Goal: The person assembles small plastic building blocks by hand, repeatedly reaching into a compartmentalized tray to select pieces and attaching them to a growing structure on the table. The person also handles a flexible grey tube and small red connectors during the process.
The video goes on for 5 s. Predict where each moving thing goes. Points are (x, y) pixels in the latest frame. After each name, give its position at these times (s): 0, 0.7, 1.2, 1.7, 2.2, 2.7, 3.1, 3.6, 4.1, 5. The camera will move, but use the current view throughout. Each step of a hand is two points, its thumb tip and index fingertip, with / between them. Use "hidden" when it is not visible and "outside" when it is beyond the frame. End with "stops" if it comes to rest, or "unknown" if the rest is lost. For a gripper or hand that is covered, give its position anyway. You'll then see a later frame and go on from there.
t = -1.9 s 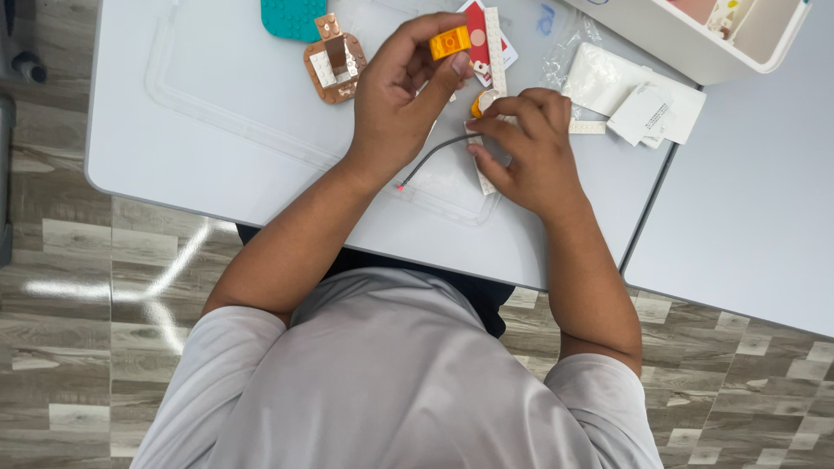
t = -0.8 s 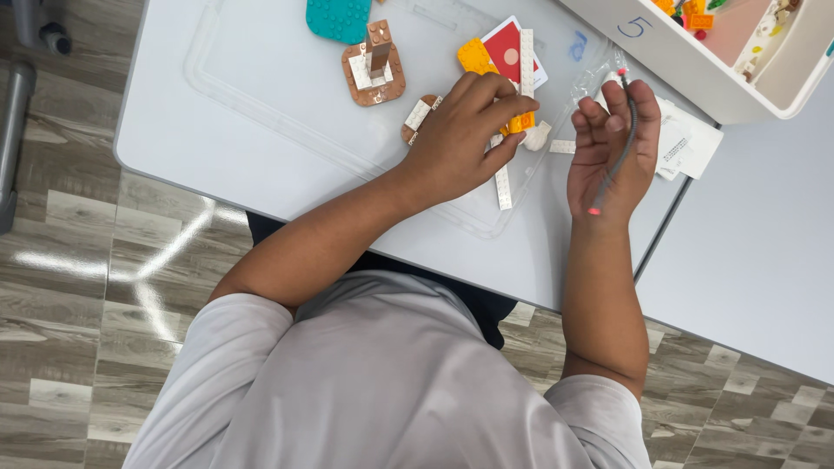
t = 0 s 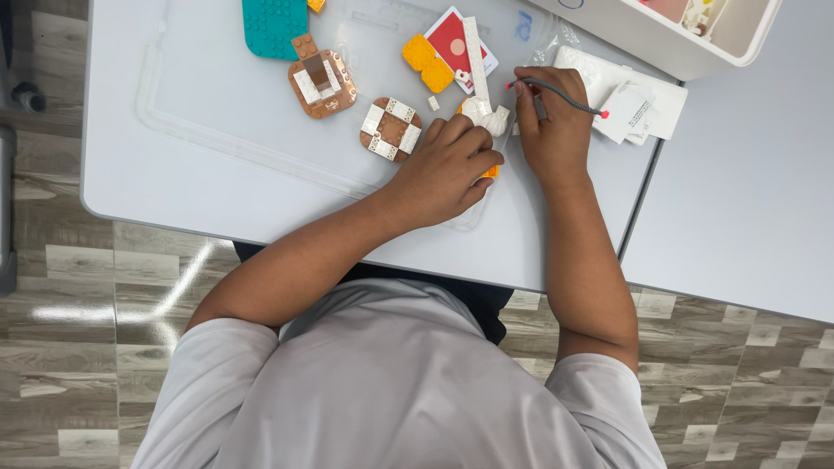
flexible grey tube with red tips: (558, 91) (553, 97) (588, 65) (559, 87) (535, 145) (527, 102) (515, 102) (503, 93) (467, 86) (465, 59)
left hand: (485, 184)/(498, 166) (484, 173)/(499, 157) (477, 167)/(492, 152) (487, 143)/(487, 113) (480, 129)/(485, 110) (477, 129)/(475, 119) (485, 134)/(485, 119) (473, 137)/(476, 126) (484, 135)/(476, 122) (482, 122)/(473, 124)
right hand: (519, 85)/(518, 73) (512, 88)/(514, 78) (522, 96)/(523, 77) (496, 115)/(504, 101) (486, 132)/(492, 112) (581, 89)/(596, 64) (547, 90)/(561, 75) (523, 100)/(526, 90) (486, 124)/(486, 115) outside

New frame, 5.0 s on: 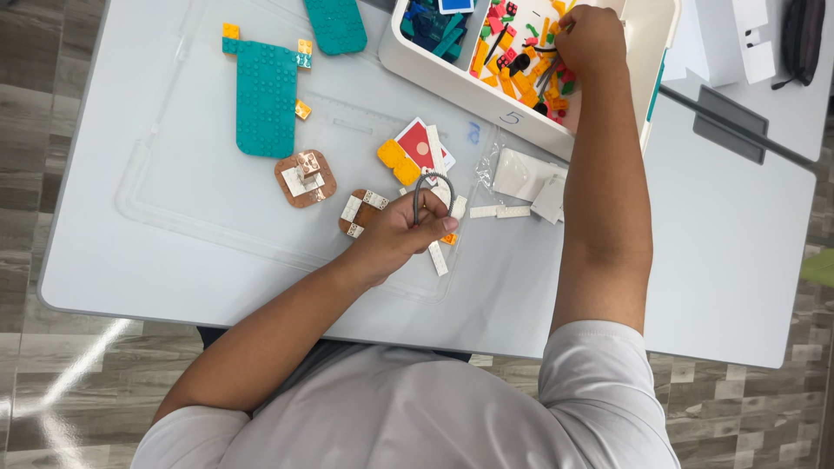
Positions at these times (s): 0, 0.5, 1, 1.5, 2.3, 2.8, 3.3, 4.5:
flexible grey tube with red tips: (434, 175) (430, 174) (414, 168) (439, 186) (441, 196) (445, 194) (437, 186) (419, 183)
left hand: (451, 224)/(443, 224) (444, 226)/(438, 223) (433, 210)/(446, 214) (454, 226)/(461, 230) (455, 233)/(459, 233) (458, 236)/(464, 231) (451, 229)/(457, 226) (441, 228)/(442, 227)
right hand: (561, 29)/(565, 19) outside (576, 30)/(570, 33) (460, 244)/(463, 234) (464, 246)/(465, 241) (468, 241)/(467, 237) (463, 242)/(464, 235) (560, 26)/(575, 11)

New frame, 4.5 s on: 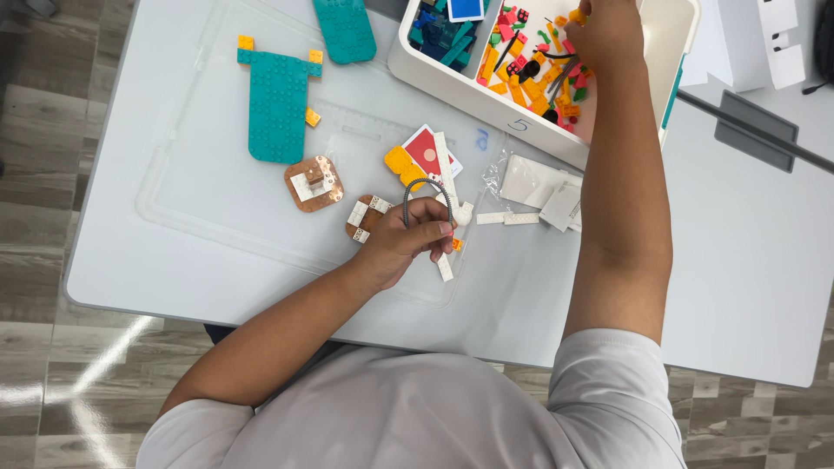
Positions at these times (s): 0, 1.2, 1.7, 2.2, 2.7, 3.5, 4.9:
flexible grey tube with red tips: (425, 181) (442, 195) (446, 201) (441, 204) (440, 204) (449, 216) (442, 208)
blue playing card tile: (465, 8) (465, 8) outside hidden hidden hidden hidden
left hand: (445, 226)/(446, 225) (461, 231)/(466, 225) (467, 239)/(466, 234) (458, 237)/(458, 232) (458, 238)/(457, 235) (462, 252)/(462, 242) (454, 250)/(464, 242)
right hand: (572, 26)/(587, 10) (614, 24)/(630, 3) outside unknown

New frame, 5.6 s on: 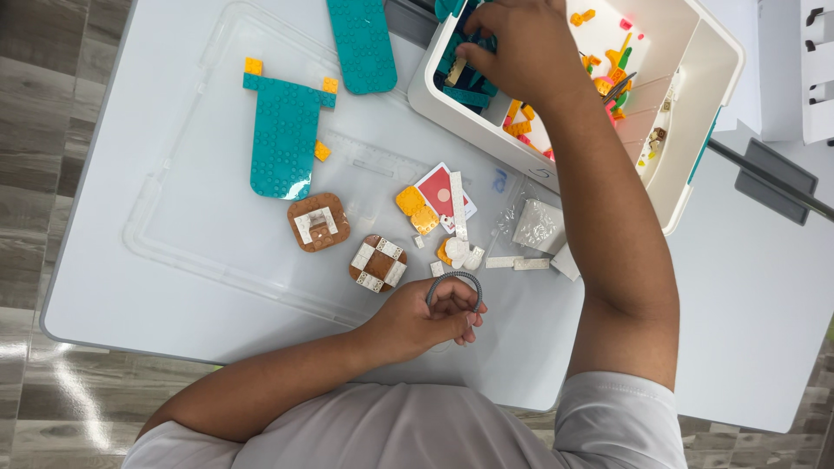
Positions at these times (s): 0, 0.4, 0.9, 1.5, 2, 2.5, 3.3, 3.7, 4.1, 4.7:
flexible grey tube with red tips: (457, 274) (451, 263) (411, 219) (418, 231) (408, 221) (443, 275) (444, 289) (452, 294) (454, 283) (453, 280)
long tan plate: (456, 70) (456, 70) (456, 70) (469, 77) (505, 275) (474, 325) stops
left hand: (468, 322)/(477, 314) (466, 309)/(471, 302) (439, 266)/(440, 263) (445, 280)/(445, 276) (438, 264)/(444, 260) (466, 323)/(463, 318) (468, 330)/(468, 320) (473, 330)/(473, 320) (473, 324)/(470, 316) (468, 322)/(467, 317)
right hand: (469, 49)/(479, 33) (468, 40)/(476, 21) (509, 239)/(518, 217) (484, 82)/(477, 58) (494, 273)/(500, 254) (473, 312)/(488, 327) (474, 313)/(488, 329) (476, 315)/(491, 328) stops

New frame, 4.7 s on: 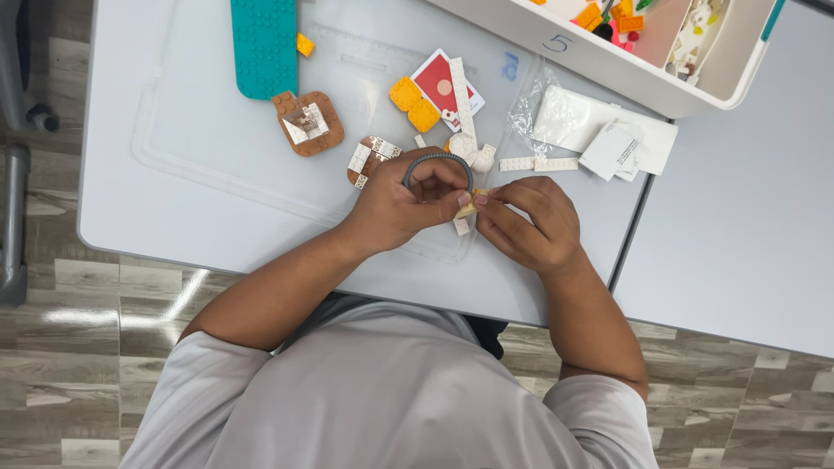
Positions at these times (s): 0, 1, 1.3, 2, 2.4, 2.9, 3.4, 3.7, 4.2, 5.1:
flexible grey tube with red tips: (440, 156) (454, 143) (450, 118) (468, 169) (458, 161) (424, 117) (422, 109) (397, 112) (412, 100) (392, 115)
long tan plate: (472, 203) (494, 174) (446, 63) (511, 149) (503, 171) (467, 172) (472, 177) (465, 160) (454, 147) (443, 149)
left hand: (462, 204)/(460, 197) (422, 167)/(442, 175) (430, 173)/(455, 170) (440, 184)/(461, 193) (452, 201)/(439, 193) (459, 174)/(428, 161) (448, 173)/(461, 153) (444, 169)/(457, 143) (438, 152)/(448, 121) (442, 163)/(462, 126)
right hand: (479, 204)/(482, 201) (506, 168)/(508, 157) (506, 155)/(513, 129) (518, 153)/(525, 126) (505, 175)/(503, 146) (491, 175)/(495, 137) (742, 3)/outside outside outside (483, 158)/(489, 134)

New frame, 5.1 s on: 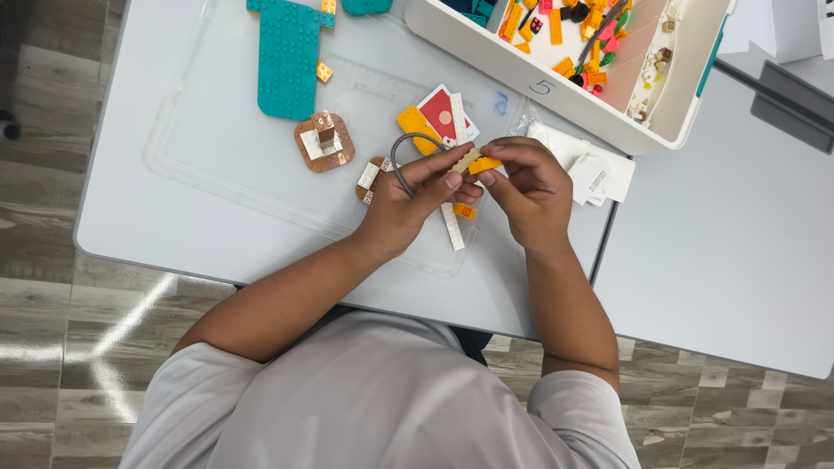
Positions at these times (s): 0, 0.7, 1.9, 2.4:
flexible grey tube with red tips: (408, 135) (400, 152) (394, 131) (400, 129)
plain orange brick: (483, 164) (493, 175) (475, 155) (480, 146)
left hand: (453, 179)/(469, 147) (458, 194)/(470, 154) (439, 169)/(458, 142) (440, 161)/(461, 143)
right hand: (487, 175)/(495, 154) (494, 181)/(492, 159) (529, 119)/(537, 98) (590, 1)/outside

